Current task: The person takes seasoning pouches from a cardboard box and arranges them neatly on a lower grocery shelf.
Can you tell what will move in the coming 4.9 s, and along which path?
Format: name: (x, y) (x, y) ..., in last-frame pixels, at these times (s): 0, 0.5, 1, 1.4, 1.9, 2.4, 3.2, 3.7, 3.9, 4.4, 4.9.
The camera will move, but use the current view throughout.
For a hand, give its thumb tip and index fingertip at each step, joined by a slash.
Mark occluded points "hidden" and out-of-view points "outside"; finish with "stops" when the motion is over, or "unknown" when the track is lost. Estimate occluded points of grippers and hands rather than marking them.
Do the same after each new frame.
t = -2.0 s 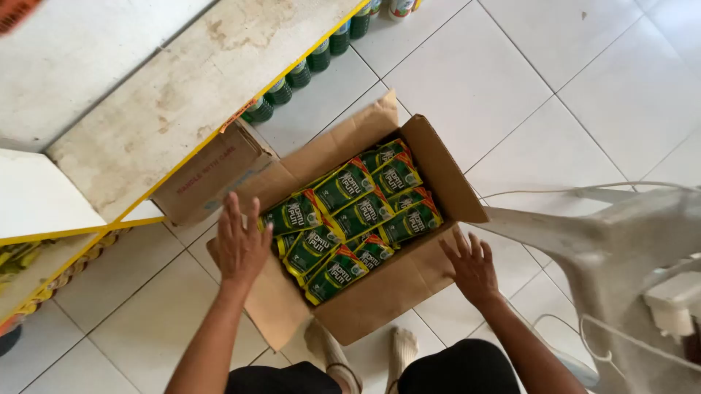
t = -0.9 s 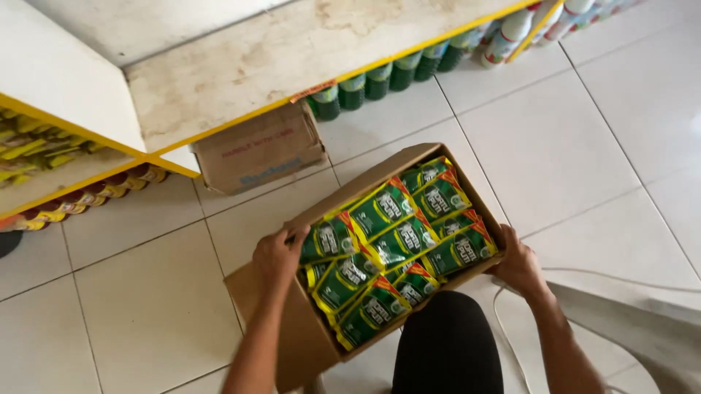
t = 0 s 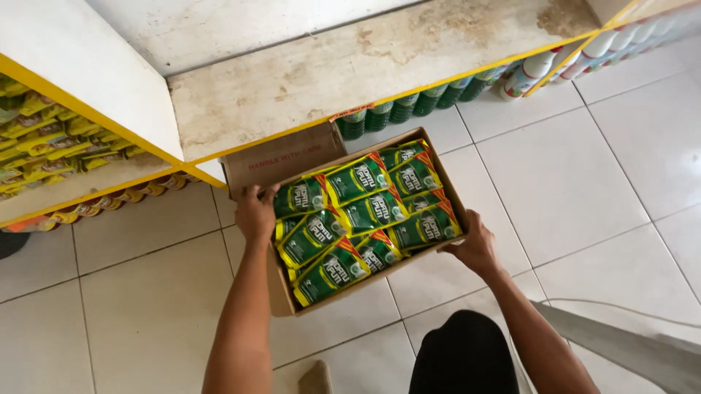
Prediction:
open cardboard box of pouches: (359, 222) (357, 212) (349, 216) (325, 222) stops
green Datu Puti pouch: (300, 196) (300, 196) (300, 196) (300, 196) (274, 183) (285, 117) (217, 58) (163, 68) (156, 63) (130, 66) (122, 61)
left hand: (278, 187)/(262, 189) (264, 177)/(248, 172) (254, 210)/(250, 209) (244, 174)/(245, 171) (275, 154)/(290, 156) (263, 120)/(266, 109) (185, 44)/(191, 59) (133, 63)/(135, 58) (167, 110)/(156, 82) (159, 113)/(131, 80) (174, 114)/(139, 86)
right hand: (438, 249)/(467, 210) (435, 246)/(457, 187) (429, 237)/(450, 190) (331, 201)/(345, 193) (287, 169)/(293, 164) (290, 98)/(296, 98) (251, 80)/(247, 72) (202, 74)/(197, 75) (198, 74)/(193, 71) (183, 90)/(174, 72) (178, 93)/(170, 70)

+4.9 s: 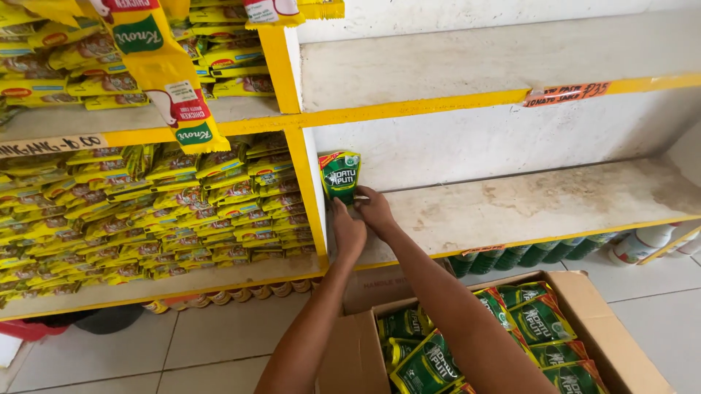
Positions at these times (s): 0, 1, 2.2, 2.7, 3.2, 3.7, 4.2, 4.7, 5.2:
green Datu Puti pouch: (480, 295) (480, 295) (492, 238) (475, 230) (504, 240) (483, 246) (443, 228) (382, 188) (367, 178)
left hand: (354, 220)/(334, 196) (442, 274)/(435, 271) (457, 245)/(459, 245) (436, 228)/(436, 230) (457, 220)/(457, 214) (450, 208)/(450, 214) (420, 196)/(419, 198) (364, 213)/(365, 195) (361, 212)/(353, 187)
right hand: (358, 205)/(355, 188) (487, 291)/(486, 291) (516, 205)/(526, 196) (501, 214)/(496, 214) (517, 206)/(516, 217) (494, 256)/(482, 237) (447, 234)/(442, 234) (396, 197)/(394, 195) (383, 185)/(381, 182)

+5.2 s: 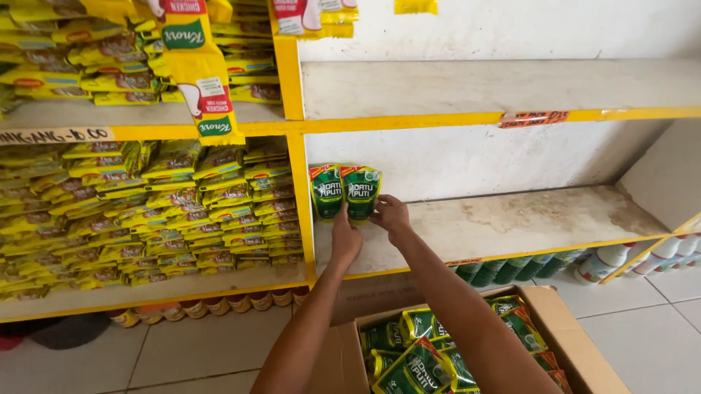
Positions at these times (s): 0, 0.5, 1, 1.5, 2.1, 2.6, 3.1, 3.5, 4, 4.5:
green Datu Puti pouch: (414, 372) (414, 372) (414, 372) (414, 372) (416, 368) (435, 345) (471, 294) (491, 269) (468, 250) (455, 237)
left hand: (352, 226)/(345, 201) (350, 228)/(345, 201) (349, 226)/(345, 200) (383, 234)/(377, 218) (413, 340)/(402, 337) (413, 322)/(406, 321) (434, 296)/(440, 287) (457, 270)/(455, 270) (440, 250)/(438, 250) (431, 238)/(427, 239)
right hand: (374, 200)/(372, 198) (374, 199)/(375, 192) (377, 213)/(377, 197) (431, 242)/(428, 240) (449, 372)/(459, 376) (456, 346)/(462, 347) (476, 280)/(477, 272) (504, 236)/(510, 230) (486, 268)/(479, 261) (461, 249)/(460, 248)

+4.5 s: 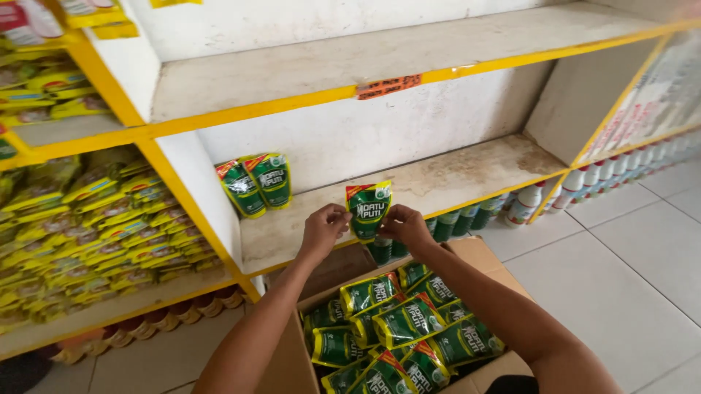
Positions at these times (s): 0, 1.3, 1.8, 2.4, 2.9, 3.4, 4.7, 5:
green Datu Puti pouch: (368, 209) (309, 172) (308, 179) (300, 176) stops
green Datu Puti pouch: (409, 322) (409, 322) (409, 322) (409, 322) (409, 322) (414, 316) (401, 233) (378, 213)
left hand: (350, 214)/(348, 216) (306, 205)/(299, 192) (305, 208)/(293, 191) (301, 212)/(288, 195) (339, 229)/(342, 225) (402, 306)/(401, 304) (382, 231)/(383, 233) (364, 215)/(364, 217)
right hand: (382, 219)/(382, 219) (327, 183)/(326, 181) (324, 187)/(321, 186) (323, 195)/(325, 184) (369, 236)/(369, 234) (431, 307)/(427, 309) (422, 228)/(418, 227) (400, 206)/(396, 207)

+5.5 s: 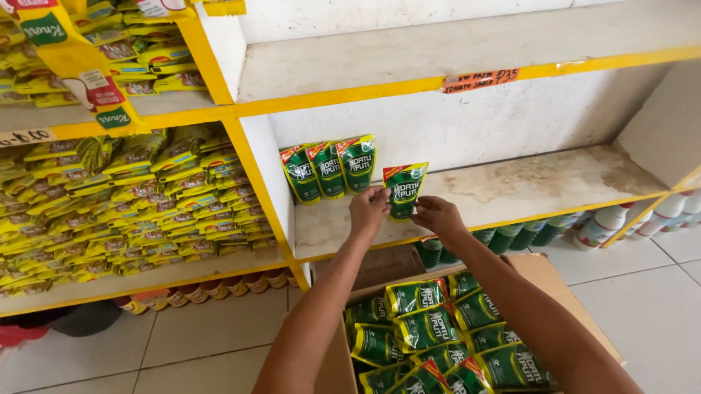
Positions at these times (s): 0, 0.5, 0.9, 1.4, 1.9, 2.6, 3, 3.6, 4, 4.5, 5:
green Datu Puti pouch: (404, 189) (396, 178) (388, 175) stops
green Datu Puti pouch: (466, 379) (466, 379) (466, 379) (466, 379) (466, 379) (466, 379) (466, 379) (496, 329) (496, 268) (485, 242) (441, 210)
left hand: (388, 190)/(389, 191) (383, 180)/(383, 180) (376, 171)/(374, 170) (368, 205)/(368, 201) (364, 209)/(361, 198) (452, 255)/(450, 250) (475, 391)/(461, 378) (493, 317)/(485, 311) (477, 282)/(479, 276) (463, 244)/(457, 245) (427, 217)/(422, 219)
right hand: (420, 205)/(417, 198) (405, 208)/(407, 191) (397, 207)/(399, 188) (393, 203)/(393, 184) (390, 199)/(393, 181) (461, 260)/(454, 256) (513, 373)/(505, 377) (512, 346)/(502, 332) (514, 271)/(505, 264) (515, 236)/(510, 240) (466, 199)/(463, 199)

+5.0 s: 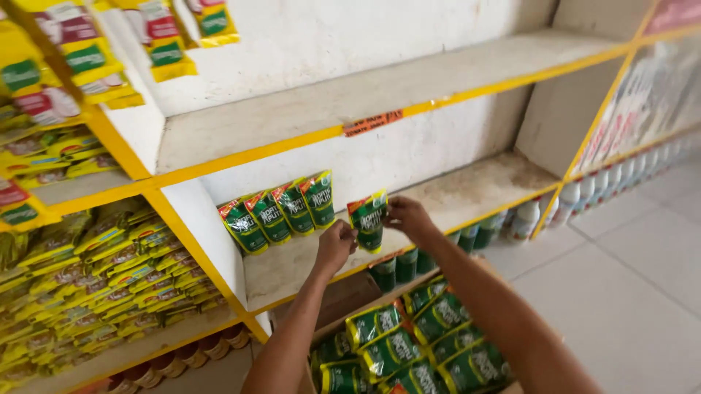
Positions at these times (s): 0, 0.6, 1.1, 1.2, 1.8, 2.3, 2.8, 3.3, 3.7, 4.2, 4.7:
green Datu Puti pouch: (368, 221) (357, 211) (348, 196) (346, 193) (342, 187) (337, 187) (345, 193) stops
green Datu Puti pouch: (478, 367) (478, 367) (478, 367) (478, 367) (478, 367) (478, 367) (478, 367) (478, 367) (478, 367) (476, 351) (458, 293)
left hand: (357, 230)/(353, 233) (346, 219)/(343, 222) (338, 201)/(334, 203) (336, 200)/(333, 203) (336, 204)/(331, 202) (336, 209)/(333, 203) (350, 232)/(342, 222) (391, 284)/(390, 281) (426, 316)/(419, 316) (452, 336)/(450, 333) (445, 293)/(442, 294)
right hand: (386, 207)/(384, 208) (368, 228)/(369, 229) (358, 224)/(362, 215) (358, 222)/(362, 208) (358, 223)/(354, 207) (357, 222)/(348, 205) (363, 225)/(357, 216) (398, 266)/(399, 269) (467, 331)/(463, 333) (484, 338)/(478, 329) (453, 278)/(454, 264)

